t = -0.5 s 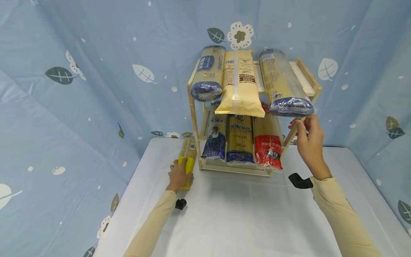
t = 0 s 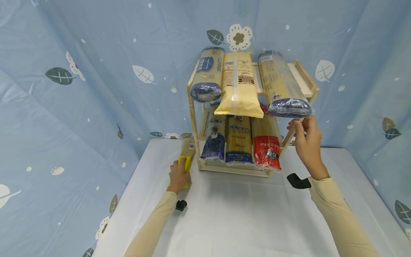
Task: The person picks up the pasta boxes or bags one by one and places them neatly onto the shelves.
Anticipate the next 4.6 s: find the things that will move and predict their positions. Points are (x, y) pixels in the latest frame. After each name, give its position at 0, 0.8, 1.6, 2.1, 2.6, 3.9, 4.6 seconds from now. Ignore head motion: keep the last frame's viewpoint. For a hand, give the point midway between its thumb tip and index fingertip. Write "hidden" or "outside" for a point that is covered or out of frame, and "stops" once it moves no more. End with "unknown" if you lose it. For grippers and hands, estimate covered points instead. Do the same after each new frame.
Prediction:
yellow and clear spaghetti bag: (186, 162) (181, 168) (177, 186) (177, 199) (184, 207) (214, 174) (215, 167)
left hand: (184, 166) (176, 173) (172, 194) (170, 208) (178, 217) (210, 178) (211, 172)

